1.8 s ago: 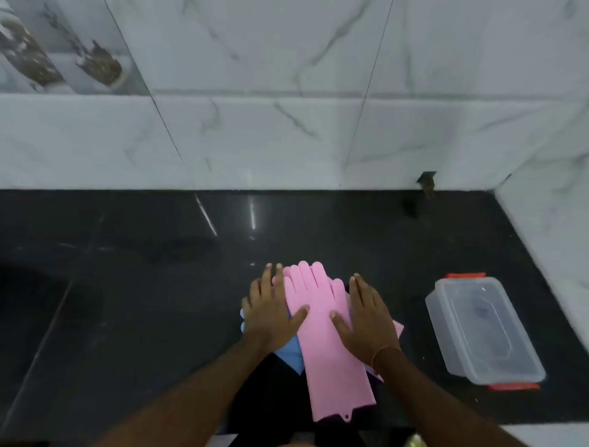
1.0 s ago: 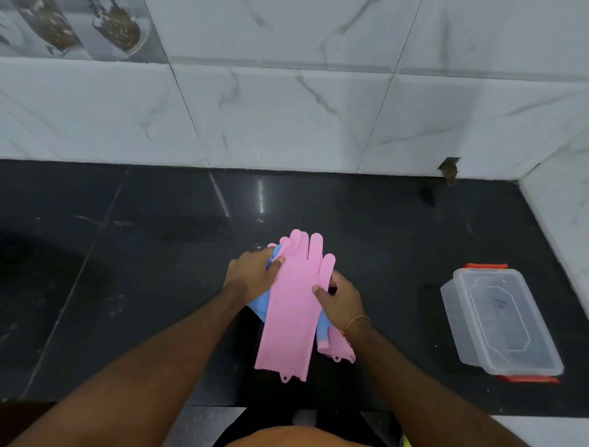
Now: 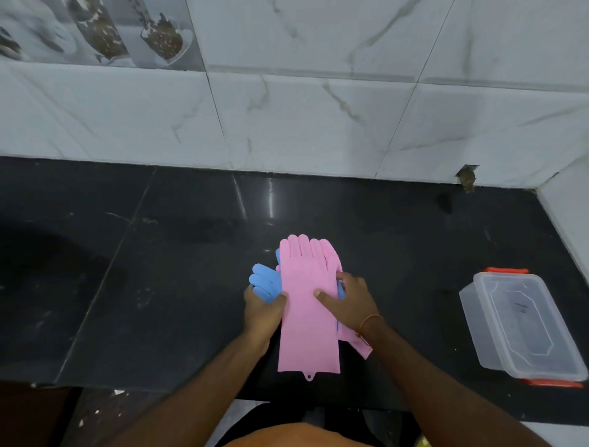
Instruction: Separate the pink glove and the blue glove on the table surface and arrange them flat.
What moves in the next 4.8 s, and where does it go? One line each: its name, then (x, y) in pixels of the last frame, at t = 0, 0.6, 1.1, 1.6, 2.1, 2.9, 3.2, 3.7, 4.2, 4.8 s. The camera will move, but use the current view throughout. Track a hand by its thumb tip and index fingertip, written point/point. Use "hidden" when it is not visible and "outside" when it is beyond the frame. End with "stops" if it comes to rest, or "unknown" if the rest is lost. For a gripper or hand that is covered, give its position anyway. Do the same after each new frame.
pink rubber glove: (308, 307) (245, 290) (247, 296) (243, 284) (257, 303) (310, 324) (306, 301) (281, 293) (270, 288) (272, 286)
pink rubber glove: (342, 318) (275, 323) (298, 278) (300, 300) (301, 327) (301, 327) (297, 295) (280, 285) (268, 283) (293, 228)
blue rubber glove: (269, 284) (211, 268) (281, 304) (271, 308) (248, 235) (328, 260) (372, 275) (402, 301) (399, 298) (408, 312)
blue rubber glove: hidden hidden hidden hidden hidden (237, 283) (237, 283) (228, 264) (217, 260) (245, 261)
left hand: (284, 296)/(269, 287) (216, 281)/(210, 267) (226, 286)/(199, 272) (209, 255)/(207, 265) (262, 233)/(256, 239) (301, 315)/(280, 280) (307, 312)/(270, 269) (273, 307)/(250, 255) (234, 278)/(228, 245) (394, 302)/(394, 283)
right hand: (316, 290)/(335, 277) (264, 292)/(269, 268) (296, 292)/(296, 274) (293, 295)/(295, 280) (248, 277)/(249, 244) (348, 226)/(333, 225) (376, 248)/(372, 236) (407, 296)/(406, 265) (399, 290)/(410, 272) (407, 319)/(415, 308)

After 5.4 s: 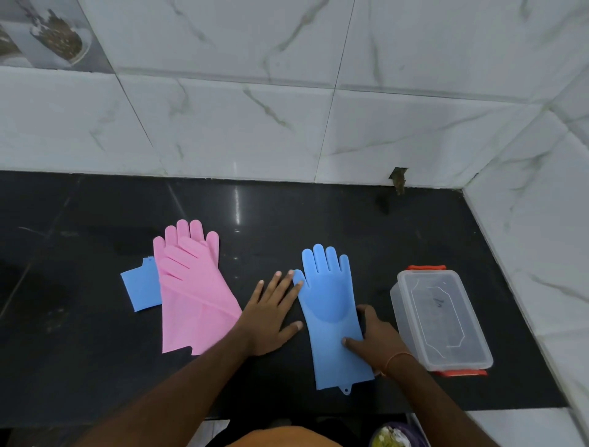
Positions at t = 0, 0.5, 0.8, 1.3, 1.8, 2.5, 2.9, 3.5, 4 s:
pink rubber glove: (198, 295) (198, 295) (198, 295) (198, 295) (198, 295) (172, 288) (155, 297) (153, 291) (153, 291)
blue rubber glove: (143, 285) (143, 285) (143, 285) (143, 285) (113, 260) (40, 257) outside (189, 285) (232, 304)
left hand: (300, 320)/(300, 280) (208, 279)/(181, 261) (206, 297)/(173, 266) (194, 290)/(169, 256) (167, 271)/(163, 265) (87, 246)/(95, 258) (42, 209)/(55, 210) (186, 276)/(187, 251) (237, 284)/(238, 270)
right hand: (341, 339)/(354, 311) (308, 287)/(314, 259) (305, 288)/(311, 262) (306, 284)/(315, 260) (269, 285)/(275, 262) (147, 298)/(179, 265) (136, 275)/(154, 262) (222, 267)/(212, 267) (260, 314)/(264, 301)

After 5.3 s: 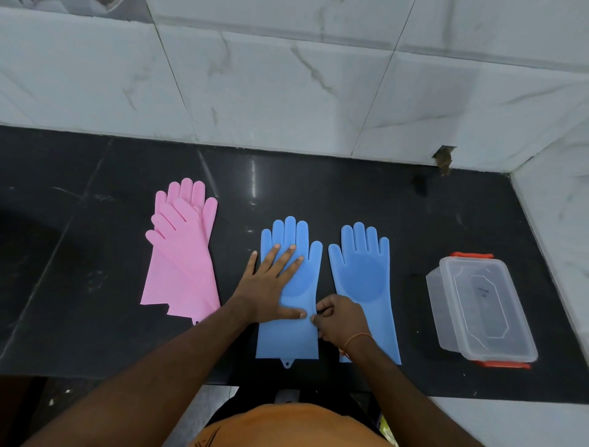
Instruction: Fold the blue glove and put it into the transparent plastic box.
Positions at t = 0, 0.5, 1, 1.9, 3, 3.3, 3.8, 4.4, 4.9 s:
blue rubber glove: (366, 290) (366, 290) (366, 290) (349, 272) (291, 286) stops
left hand: (304, 310)/(299, 254) (305, 308)/(299, 252) (361, 282)/(352, 248) (345, 230)/(353, 231) (263, 245)/(265, 245) (266, 244)/(268, 240) (265, 242)/(262, 238) (265, 240)/(261, 234) (263, 305)/(261, 306)
right hand: (311, 316)/(317, 311) (313, 314)/(317, 309) (354, 314)/(363, 304) (341, 320)/(334, 304) (279, 341)/(269, 309) (264, 345)/(274, 311) (312, 254)/(316, 262) (317, 251)/(321, 257) (313, 286)/(321, 285)

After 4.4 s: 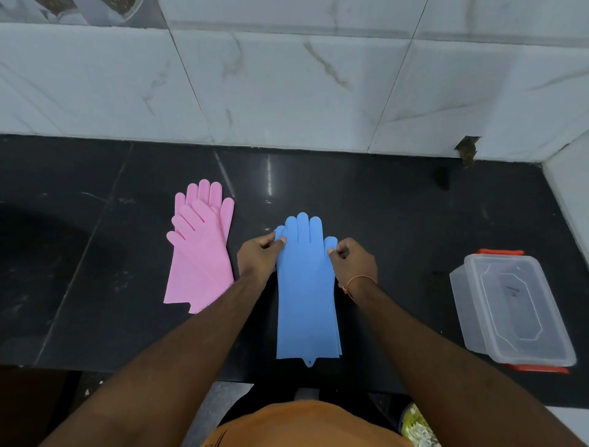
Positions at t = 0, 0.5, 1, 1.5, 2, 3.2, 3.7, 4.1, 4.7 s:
blue rubber glove: (306, 288) (306, 288) (311, 293) (310, 294) (310, 295) (309, 264) (311, 265) (292, 256) (292, 256)
transparent plastic box with red clips: (509, 312) (509, 312) (509, 312) (509, 312) (509, 312) (509, 312) (509, 312) (509, 312) (545, 312)
transparent plastic lid: (519, 309) (519, 309) (519, 309) (519, 309) (519, 309) (519, 309) (519, 309) (519, 309) (555, 308)
left hand: (282, 239)/(277, 234) (281, 305)/(279, 305) (295, 316)/(285, 323) (279, 333)/(288, 323) (287, 321)/(290, 321) (299, 260)/(287, 254) (309, 243)/(284, 223) (370, 237)/(369, 218) (493, 264)/(485, 245)
right hand: (334, 250)/(338, 256) (331, 285)/(339, 284) (333, 312)/(340, 311) (347, 319)/(335, 312) (341, 312)/(338, 313) (329, 258)/(337, 254) (338, 262)/(349, 261) (421, 320)/(418, 332) (558, 348)/(554, 354)

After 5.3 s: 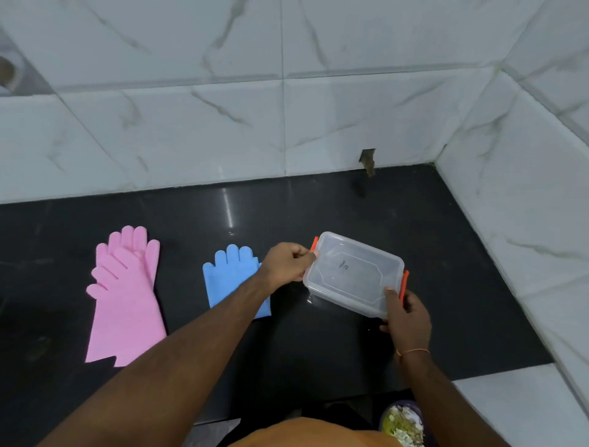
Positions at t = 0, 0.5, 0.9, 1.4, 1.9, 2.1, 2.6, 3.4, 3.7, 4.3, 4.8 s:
blue rubber glove: (233, 280) (233, 280) (233, 280) (233, 280) (233, 280) (233, 280) (233, 280) (233, 280) (233, 280) (212, 301) (181, 286)
transparent plastic box with red clips: (354, 278) (291, 275) (275, 279) (274, 279) (268, 281) (270, 283) (278, 283) stops
transparent plastic lid: (355, 274) (290, 273) (275, 276) (274, 278) (268, 278) (268, 281) (277, 235) (277, 217) (271, 214) stops
left hand: (315, 254)/(313, 264) (247, 264)/(246, 285) (226, 273)/(231, 295) (229, 280)/(204, 257) (259, 312)/(226, 243) (260, 309)/(233, 250) (261, 306)/(230, 252) (262, 298)/(241, 267) (250, 309)/(222, 250) (197, 311)/(171, 294) (169, 288)/(171, 269)
right hand: (391, 288)/(390, 291) (339, 265)/(330, 280) (325, 267)/(315, 287) (324, 254)/(331, 245) (285, 316)/(256, 256) (286, 318)/(256, 260) (283, 224)/(275, 226) (277, 191)/(271, 189) (249, 202)/(246, 196) (203, 300)/(213, 260) (183, 276)/(179, 233)

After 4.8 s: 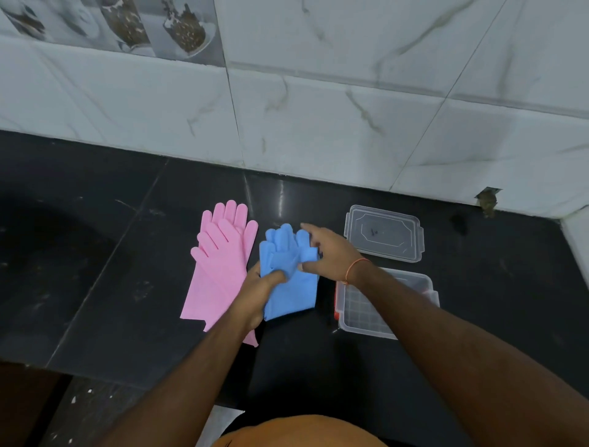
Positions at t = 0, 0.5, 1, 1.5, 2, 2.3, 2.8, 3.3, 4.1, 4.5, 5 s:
blue rubber glove: (290, 275) (321, 241) (385, 273) (394, 304) (398, 299) (390, 303) (380, 307) (543, 346) stops
transparent plastic box with red clips: (382, 304) (382, 304) (382, 304) (382, 304) (382, 304) (382, 304) (382, 304) (382, 304) (472, 313) (521, 338) (530, 344)
left hand: (289, 276)/(289, 257) (317, 241)/(325, 227) (358, 260)/(356, 245) (365, 300)/(372, 273) (389, 310)/(400, 292) (383, 307)/(392, 293) (371, 311)/(380, 298) (394, 340)/(387, 357) (463, 305)/(455, 282) (512, 329)/(495, 302) (511, 333)/(481, 299)
right hand: (300, 268)/(304, 225) (338, 248)/(334, 245) (413, 270)/(412, 263) (411, 294)/(423, 275) (421, 318)/(408, 291) (406, 318)/(388, 288) (391, 323)/(381, 294) (407, 275)/(399, 252) (507, 332)/(525, 299) (551, 361)/outside (555, 362)/(586, 340)

